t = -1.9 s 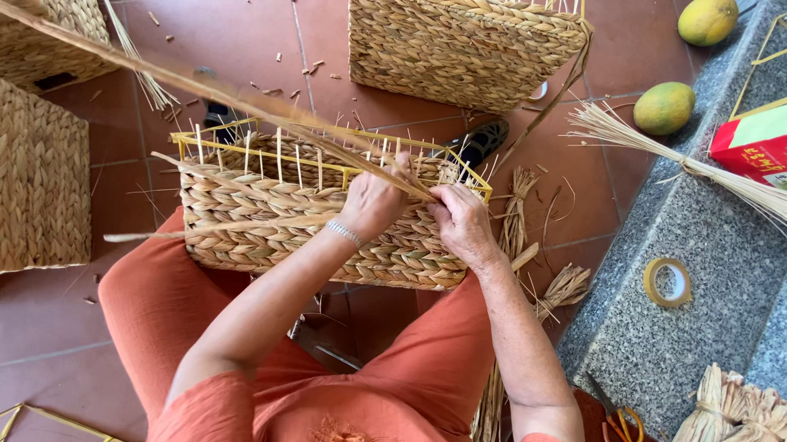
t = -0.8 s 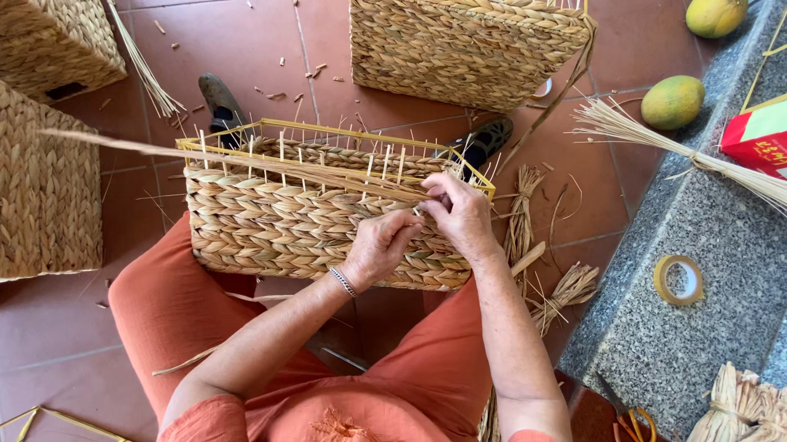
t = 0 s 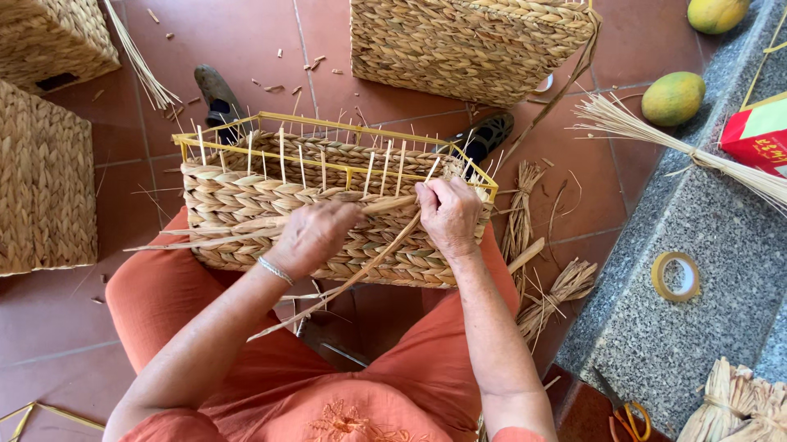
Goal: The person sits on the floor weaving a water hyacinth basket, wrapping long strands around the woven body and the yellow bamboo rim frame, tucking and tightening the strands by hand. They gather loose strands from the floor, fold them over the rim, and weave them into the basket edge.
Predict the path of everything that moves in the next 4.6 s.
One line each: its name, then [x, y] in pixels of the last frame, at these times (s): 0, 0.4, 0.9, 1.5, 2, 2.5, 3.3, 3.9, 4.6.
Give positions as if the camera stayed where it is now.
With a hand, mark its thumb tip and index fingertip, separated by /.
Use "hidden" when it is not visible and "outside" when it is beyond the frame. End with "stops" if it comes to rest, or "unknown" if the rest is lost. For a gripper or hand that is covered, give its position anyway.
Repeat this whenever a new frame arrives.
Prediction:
left hand: [351, 214]/[348, 214] [322, 190]/[294, 186] [319, 186]/[294, 183] [319, 191]/[293, 193] [371, 263]/[357, 240] [325, 177]/[325, 166] [391, 194]/[389, 189] [356, 192]/[363, 167] [281, 192]/[276, 180]
right hand: [419, 183]/[428, 191] [501, 185]/[512, 176] [468, 192]/[490, 173] [420, 186]/[426, 182] [415, 175]/[409, 179] [404, 195]/[404, 184] [414, 192]/[412, 178] [404, 193]/[406, 189] [407, 174]/[412, 178]

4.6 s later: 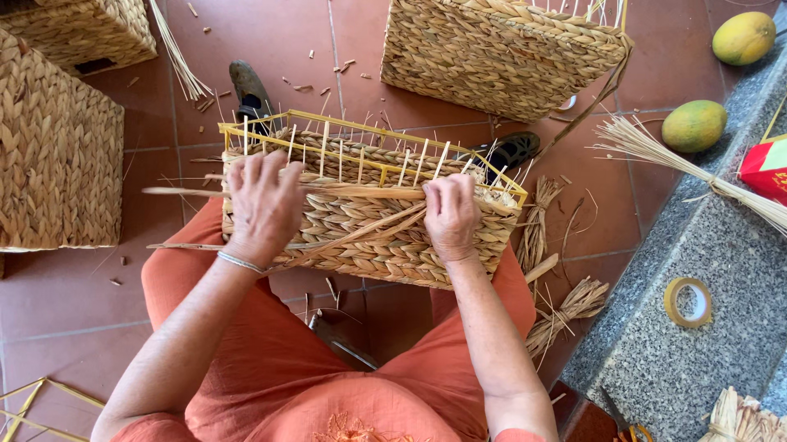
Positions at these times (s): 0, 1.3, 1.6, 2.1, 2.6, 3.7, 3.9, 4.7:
left hand: [305, 188]/[302, 177] [425, 175]/[422, 159] [405, 212]/[405, 209] [355, 192]/[358, 187] [322, 197]/[321, 181] [405, 179]/[404, 171] [405, 180]/[400, 172] [344, 199]/[349, 189]
right hand: [428, 180]/[433, 184] [431, 193]/[431, 183] [422, 190]/[421, 182] [417, 185]/[420, 185] [404, 177]/[399, 181] [421, 194]/[421, 185] [418, 191]/[417, 181] [407, 180]/[414, 181]

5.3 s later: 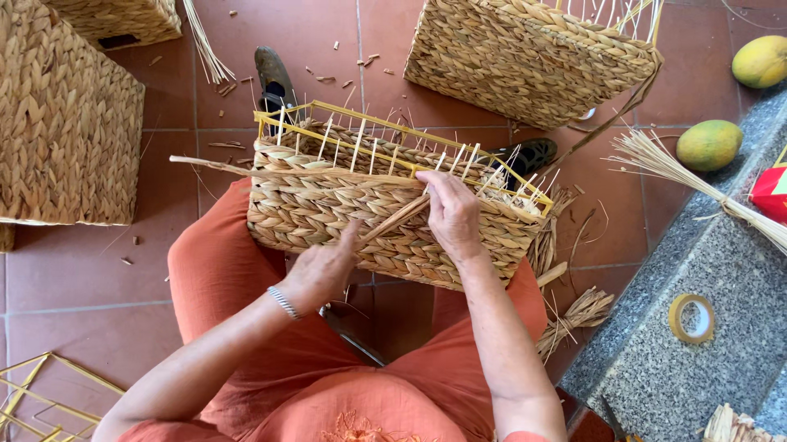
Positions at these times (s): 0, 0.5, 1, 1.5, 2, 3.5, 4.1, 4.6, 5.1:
partly woven basket with yellow rim frame: [393, 203] [395, 203] [393, 203] [392, 205] [389, 216] [384, 216] [391, 209] stops
left hand: [356, 260]/[357, 215] [314, 184]/[316, 163] [405, 228]/[420, 202] [384, 207]/[411, 194] [398, 210]/[417, 213] [351, 173]/[349, 173] [336, 168]/[342, 157] [387, 192]/[366, 197] [351, 222]/[341, 226]
right hand: [426, 181]/[420, 175] [413, 211]/[416, 206] [416, 227]/[419, 217] [407, 233]/[413, 221] [392, 241]/[409, 232] [518, 254]/[532, 244] [519, 243]/[527, 233] [524, 241]/[532, 230] [528, 241]/[536, 233]

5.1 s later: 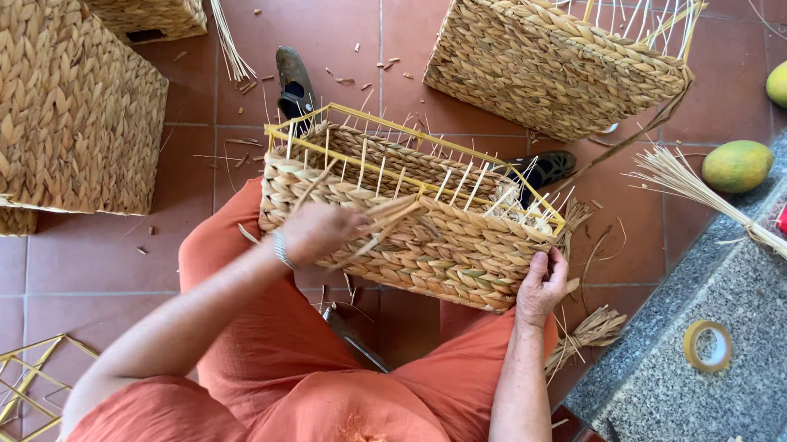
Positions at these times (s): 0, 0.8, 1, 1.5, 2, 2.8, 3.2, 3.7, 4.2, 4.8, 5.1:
partly woven basket with yellow rim frame: [406, 211] [402, 213] [418, 213] [421, 211] [422, 210] [418, 212] [402, 205] [378, 201] [378, 198] [422, 214] [422, 214]
long flat water hyacinth strand: hidden hidden hidden hidden hidden hidden hidden hidden [502, 401] [553, 314] [460, 242]
left hand: [361, 226]/[352, 229] [292, 203]/[283, 199] [313, 202]/[302, 200] [372, 227]/[375, 219] [399, 216]/[408, 195] [357, 212]/[359, 175] [283, 191]/[286, 191] [219, 178]/[222, 170] [221, 170]/[222, 166] [286, 185]/[292, 163] [439, 231]/[447, 207]
right hand: [540, 255]/[549, 247] [546, 226]/[537, 227] [555, 222]/[554, 219] [430, 209]/[423, 185] [427, 186]/[426, 174] [414, 200]/[410, 188] [415, 204]/[426, 188] [524, 319]/[526, 317] [503, 332]/[513, 331] [561, 255]/[572, 249] [454, 234]/[470, 220]

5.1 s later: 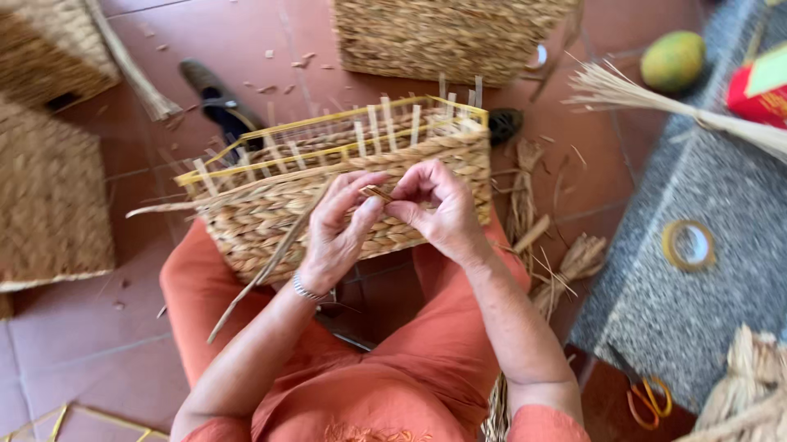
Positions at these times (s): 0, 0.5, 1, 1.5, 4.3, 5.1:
partly woven basket with yellow rim frame: [344, 190] [344, 190] [344, 190] [358, 187] [361, 182] [361, 182]
thick tied bundle of water hyacinth strands: [753, 399] hidden hidden hidden outside [687, 384]
long flat water hyacinth strand: [400, 209] [292, 219] [250, 248] [206, 279] hidden hidden
left hand: [373, 204]/[375, 178] [176, 178]/[197, 176] unknown
right hand: [394, 204]/[405, 186] [363, 249]/[367, 244] [384, 192]/[381, 178] [367, 174]/[368, 169] [664, 394]/[720, 425] [667, 381]/[698, 365]

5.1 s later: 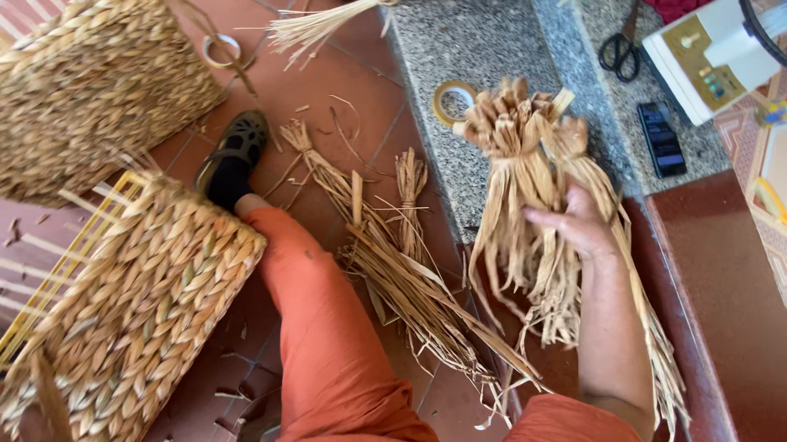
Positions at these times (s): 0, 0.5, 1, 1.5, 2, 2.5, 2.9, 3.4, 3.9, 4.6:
thick tied bundle of water hyacinth strands: [529, 209] [300, 296] [310, 317] [214, 427] outside outside outside outside stops
long water hyacinth strand with wide end: hidden hidden [287, 281] [306, 234] [293, 209] [245, 277] [246, 321] [156, 413] outside [47, 426]
right hand: [528, 212]/[539, 180] [315, 328]/[302, 251] [288, 289]/[281, 286] [299, 232]/[289, 229] [248, 195]/[245, 195] [232, 280]/[218, 279] [237, 316]/[225, 310] [186, 379]/[177, 374] [247, 371]/[244, 371] [146, 279]/[117, 270]

